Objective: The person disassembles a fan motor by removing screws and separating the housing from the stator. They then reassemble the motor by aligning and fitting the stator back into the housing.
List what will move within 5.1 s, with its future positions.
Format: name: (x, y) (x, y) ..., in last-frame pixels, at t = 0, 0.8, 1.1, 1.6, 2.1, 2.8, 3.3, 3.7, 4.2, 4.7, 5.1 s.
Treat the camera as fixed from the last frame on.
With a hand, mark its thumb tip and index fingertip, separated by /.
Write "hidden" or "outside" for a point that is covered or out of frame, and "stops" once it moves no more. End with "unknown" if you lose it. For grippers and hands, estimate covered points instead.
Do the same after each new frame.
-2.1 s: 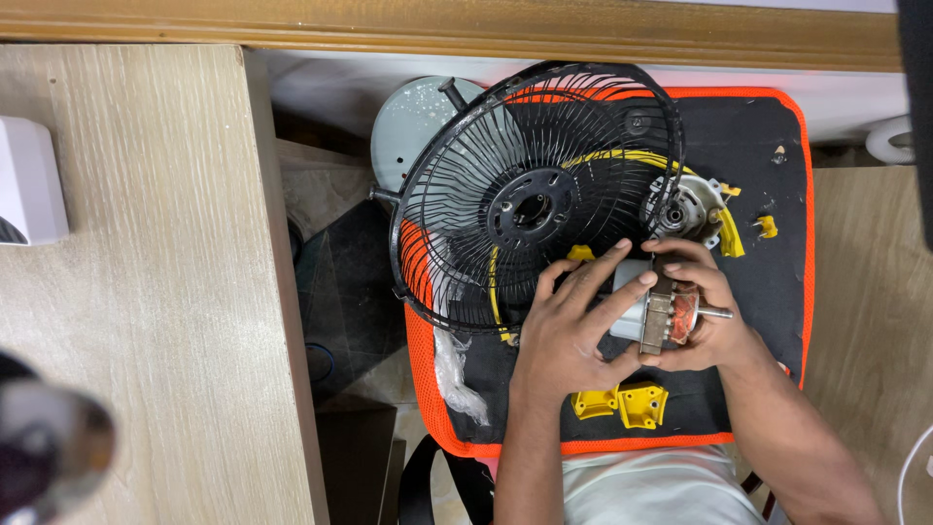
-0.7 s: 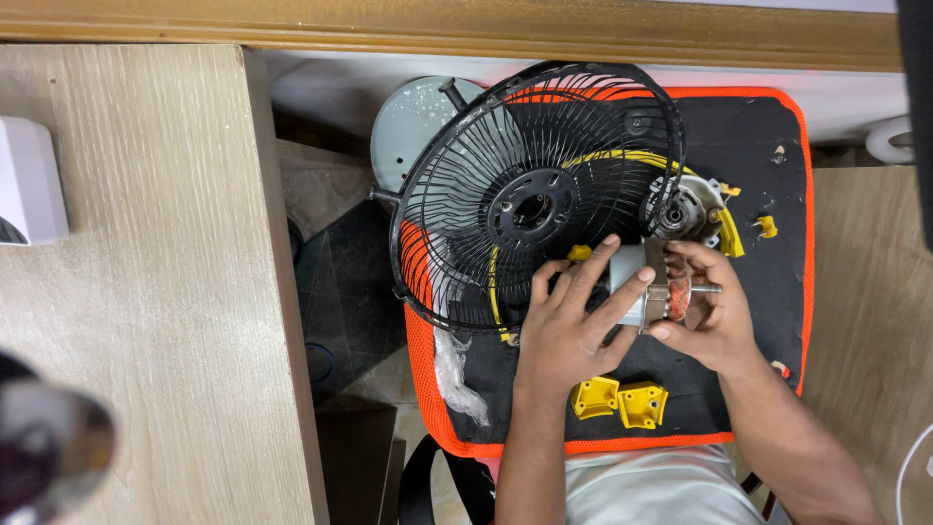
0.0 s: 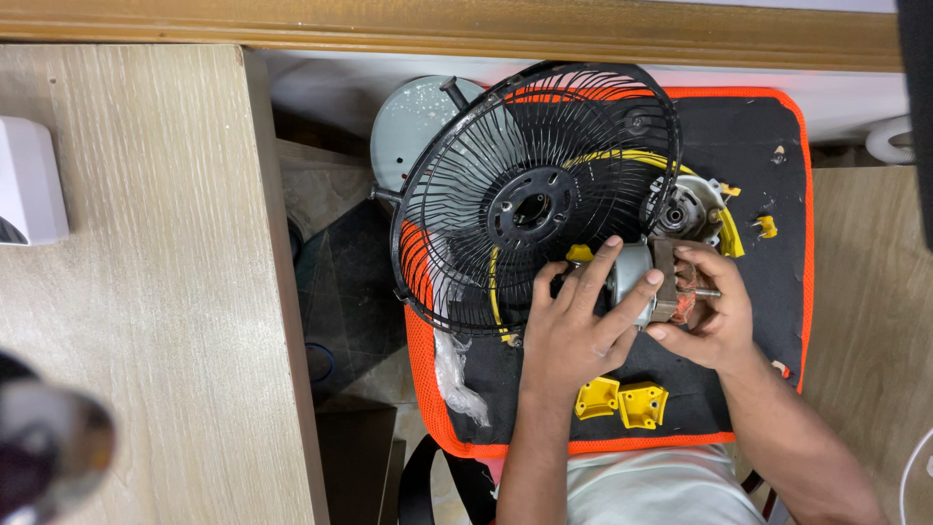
gray fan motor with copper windings and shaft: (652, 284) (656, 315) (647, 319) (647, 322) (648, 324) (624, 330) (625, 327) (639, 328) (670, 337) (652, 333) (678, 321)
left hand: (630, 311)/(661, 271) (664, 340)/(659, 295) (659, 348)/(641, 288) (666, 358)/(638, 295) (668, 364)/(638, 301) (648, 354)/(612, 300) (650, 356)/(612, 303) (661, 357)/(627, 302) (693, 376)/(660, 310) (674, 360)/(640, 303) (685, 366)/(689, 308)
right hand: (651, 331)/(683, 253) (677, 349)/(668, 270) (670, 352)/(654, 272) (727, 315)/(649, 266) (742, 301)/(635, 267) (716, 314)/(612, 266) (679, 321)/(609, 264) (689, 328)/(624, 267) (727, 328)/(647, 273) (715, 330)/(638, 272) (739, 354)/(716, 287)

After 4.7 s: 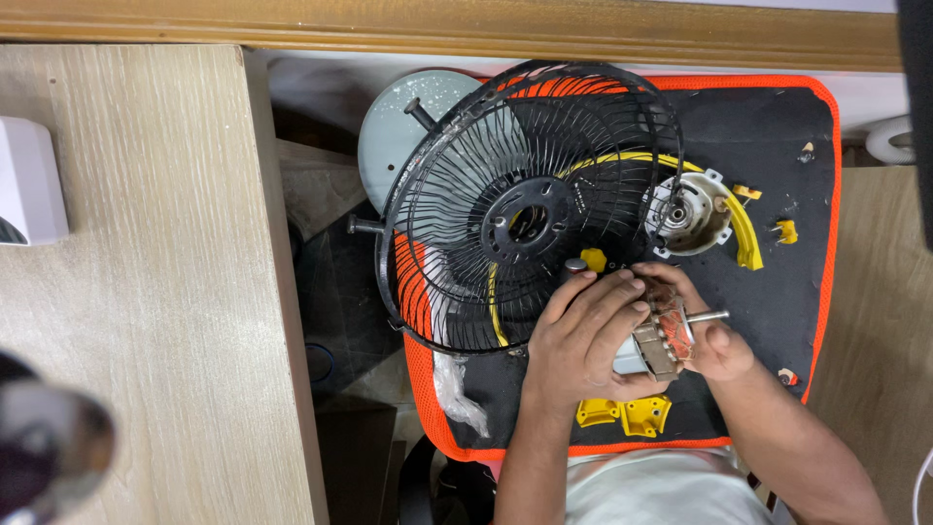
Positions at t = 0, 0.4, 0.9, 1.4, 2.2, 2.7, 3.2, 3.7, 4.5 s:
gray fan motor with copper windings and shaft: (655, 334) (681, 322) (686, 319) (669, 312) (679, 306) (768, 281) (758, 285) (659, 307) (602, 294)
left hand: (676, 361)/(642, 304) (687, 367)/(692, 309) (679, 349)/(679, 306) (665, 327)/(674, 313) (673, 319)/(697, 303) (624, 286)/(602, 264) (628, 284)/(631, 260) (650, 347)/(684, 293) (632, 311)/(579, 280)
right hand: (718, 331)/(641, 272) (743, 356)/(720, 287) (731, 351)/(729, 270) (702, 363)/(730, 292) (700, 353)/(719, 284) (847, 292)/(783, 243) (834, 300)/(774, 245) (674, 356)/(717, 285) (649, 301)/(644, 268)

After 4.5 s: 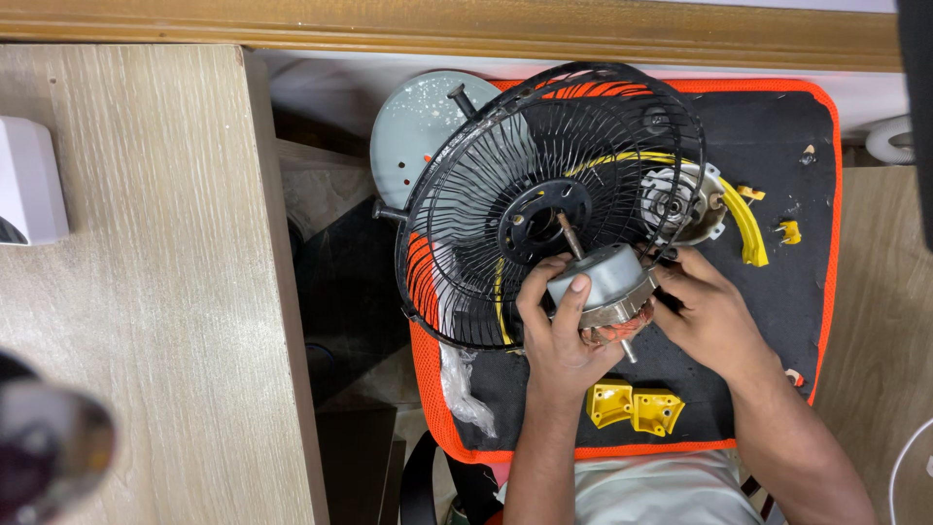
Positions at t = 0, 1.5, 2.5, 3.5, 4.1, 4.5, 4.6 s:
gray fan motor with copper windings and shaft: (604, 292) (624, 303) (652, 298) (600, 307) (626, 292) (634, 292) (633, 290)
left hand: (633, 309)/(581, 277) (662, 328)/(624, 292) (660, 322)/(695, 304) (657, 336)/(572, 305) (642, 314)/(657, 308) (650, 311)/(673, 303) (651, 313)/(674, 303)
right hand: (650, 299)/(645, 266) (679, 300)/(683, 283) (713, 322)/(733, 305) (680, 304)/(670, 291) (686, 339)/(692, 319) (684, 316)/(689, 308) (685, 316)/(691, 311)

